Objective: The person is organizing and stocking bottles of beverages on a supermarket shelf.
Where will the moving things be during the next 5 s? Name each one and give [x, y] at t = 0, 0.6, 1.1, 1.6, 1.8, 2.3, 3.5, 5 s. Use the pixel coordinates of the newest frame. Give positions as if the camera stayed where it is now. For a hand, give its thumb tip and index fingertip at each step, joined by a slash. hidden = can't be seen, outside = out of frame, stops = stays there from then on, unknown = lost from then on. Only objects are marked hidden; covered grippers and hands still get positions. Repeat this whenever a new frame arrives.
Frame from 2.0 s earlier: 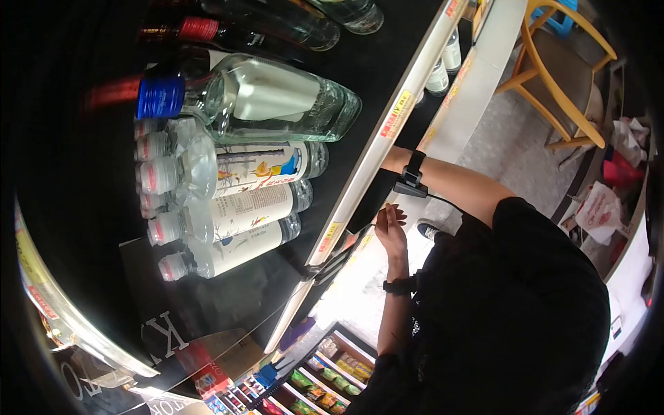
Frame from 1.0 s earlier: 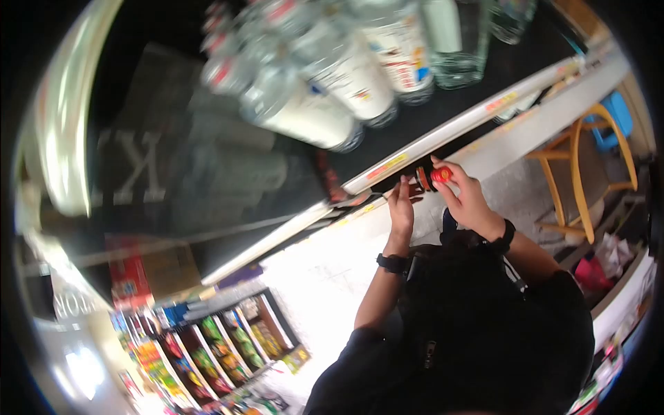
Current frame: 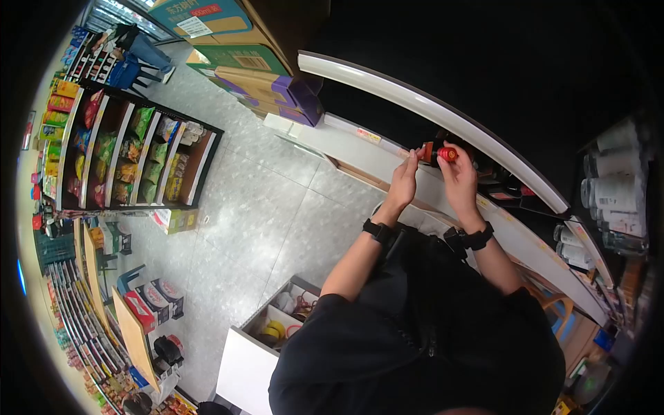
left hand: [411, 151]/[423, 150] [411, 131]/[425, 134] [412, 130]/[427, 136] [416, 132]/[423, 137] [447, 154]/[441, 162] [520, 225]/[508, 230] [539, 228]/[526, 236] [478, 207]/[471, 217]
right hand: [439, 157]/[444, 142] [430, 131]/[437, 128] [440, 138]/[446, 137] [451, 155]/[453, 146] [483, 174]/[483, 164] [532, 239]/[534, 235] [542, 207]/[538, 204] [508, 252]/[521, 235]

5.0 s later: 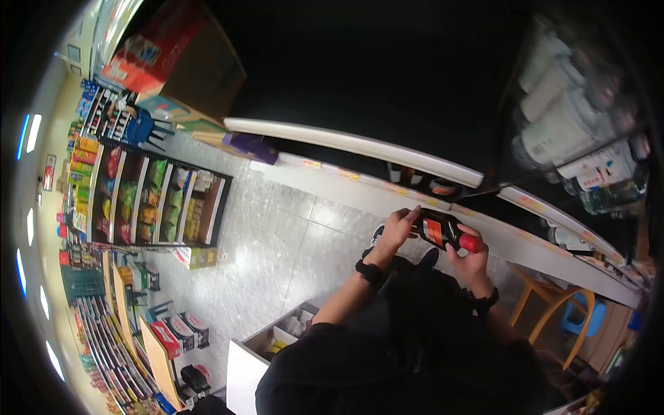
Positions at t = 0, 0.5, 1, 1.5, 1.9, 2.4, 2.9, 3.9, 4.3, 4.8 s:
dark liquor bottle with red cap and orange label: [441, 229] [379, 173] [377, 169] [377, 170] [374, 168] [380, 164] stops
left hand: [414, 205]/[416, 217] [368, 180]/[358, 154] [369, 177]/[359, 158] [371, 177]/[360, 160] [375, 172]/[364, 163] [367, 175]/[358, 169] [427, 218]/[422, 215] [552, 214]/[542, 198] [555, 187]/[550, 169] [542, 182]/[541, 165]
right hand: [447, 245]/[458, 225] [372, 188]/[367, 166] [365, 173]/[358, 154] [367, 170]/[366, 155] [372, 157]/[377, 149] [411, 186]/[415, 175] [471, 230]/[476, 224] [528, 247]/[532, 242] [530, 247]/[530, 243] [536, 246]/[534, 242]

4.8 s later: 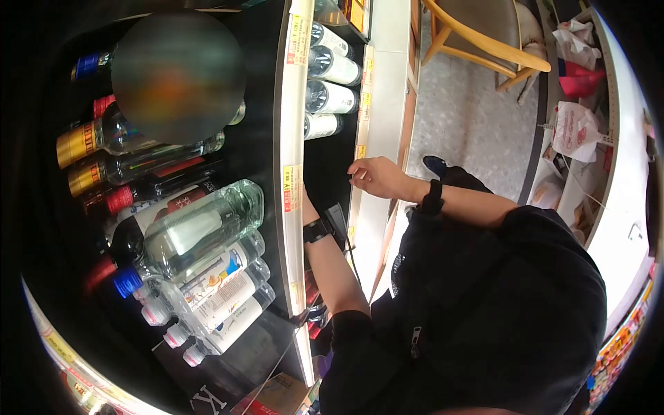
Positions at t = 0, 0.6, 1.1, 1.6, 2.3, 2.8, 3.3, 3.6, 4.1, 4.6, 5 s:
large dark liquor bottle with maroon cap: hidden [322, 185] [333, 176] [344, 168] [380, 262] [381, 314] [378, 335] [351, 343] [325, 337] [327, 330] [329, 331]
left hand: [285, 181]/[271, 180] [301, 212]/[292, 207] [321, 216]/[325, 210] [328, 209]/[328, 201] [368, 263]/[363, 250] [369, 316]/[375, 300] [371, 338]/[372, 325] [347, 346]/[346, 335] [320, 343]/[318, 330] [319, 328]/[322, 317] [318, 329]/[321, 319]
right hand: [355, 182]/[354, 175] [334, 192]/[314, 157] [318, 213]/[306, 203] [317, 184]/[317, 160] [366, 301]/[359, 281] [382, 344]/[364, 332] [384, 357]/[362, 355] [359, 355]/[339, 357] [330, 348]/[315, 346] [319, 344]/[313, 339] [320, 340]/[315, 334]

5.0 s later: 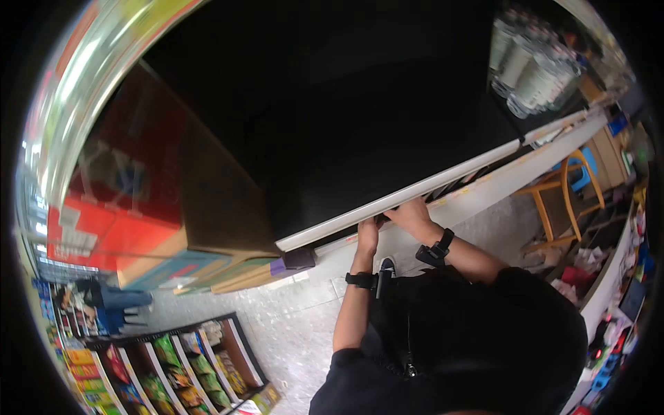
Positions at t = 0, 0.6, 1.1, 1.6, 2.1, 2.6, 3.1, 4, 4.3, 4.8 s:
large dark liquor bottle with maroon cap: [382, 219] [389, 207] stops
left hand: [368, 206]/[377, 203] [373, 214]/[376, 212] [435, 241]/[431, 245] [493, 236]/[486, 241] [502, 210]/[497, 216] [520, 207]/[516, 212] [531, 247]/[527, 250] [523, 237]/[519, 244] [531, 197]/[526, 204] [527, 179]/[524, 189]
right hand: [387, 208]/[390, 197] [411, 223]/[414, 200] [498, 236]/[496, 227] [532, 242]/[530, 238] [532, 217]/[529, 215] [549, 210]/[545, 208] [553, 241]/[549, 235] [545, 217]/[544, 211] [555, 169]/[560, 161] [556, 127]/[558, 126]

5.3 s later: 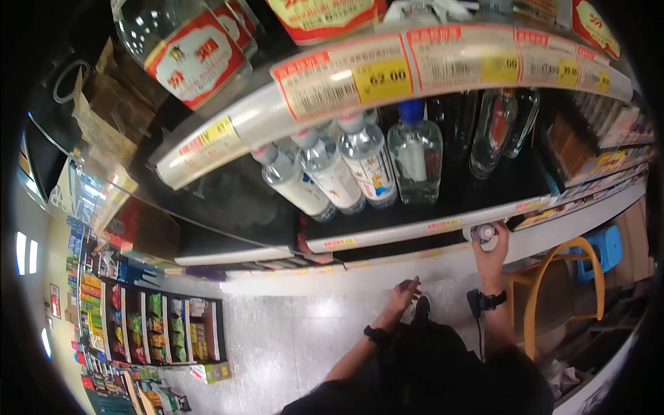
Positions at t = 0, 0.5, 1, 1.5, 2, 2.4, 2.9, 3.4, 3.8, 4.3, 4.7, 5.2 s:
clear bottle with white label and pink cap: [482, 234] [478, 240] [336, 302] [267, 285] [228, 259] hidden hidden hidden hidden hidden hidden hidden
left hand: [415, 273]/[418, 279] [386, 277]/[395, 285] [312, 315]/[306, 288] [255, 292]/[246, 280] [220, 262]/[214, 257] [219, 246]/[221, 243] [207, 230]/[210, 228] [210, 244]/[215, 242] [248, 269]/[252, 276] [300, 308]/[305, 304] [310, 300]/[314, 297] [375, 287]/[377, 283]
right hand: [477, 230]/[493, 217] [483, 256]/[491, 247] [315, 306]/[319, 293] [243, 291]/[245, 274] [211, 279]/[214, 254] [219, 254]/[227, 251] [214, 251]/[218, 245] [210, 257]/[214, 251] [252, 295]/[259, 282] [338, 309]/[346, 305] [358, 309]/[366, 305] [424, 263]/[446, 257]

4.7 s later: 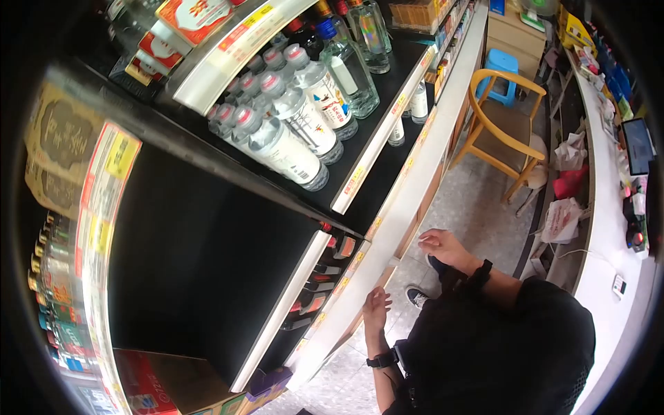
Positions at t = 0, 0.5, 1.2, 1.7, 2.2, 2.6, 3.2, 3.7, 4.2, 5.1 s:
clear bottle with white label and pink cap: [396, 132] [396, 132] [410, 132] [421, 132] [407, 190] [404, 237] [377, 293] [310, 339] hidden hidden
left hand: [383, 288]/[381, 288] [410, 219]/[408, 220] [410, 184]/[410, 188] [404, 162]/[402, 164] [386, 214]/[378, 213] [370, 267]/[371, 267] [353, 327]/[357, 324] [301, 362]/[299, 356] [286, 348]/[279, 342] [258, 345]/[256, 340]
right hand: [421, 246]/[421, 239] [417, 163]/[423, 148] [392, 125]/[395, 119] [416, 134]/[418, 118] [413, 191]/[416, 168] [408, 248]/[410, 222] [372, 325]/[360, 299] [303, 372]/[284, 356] [266, 356]/[265, 348] [251, 356]/[250, 351]

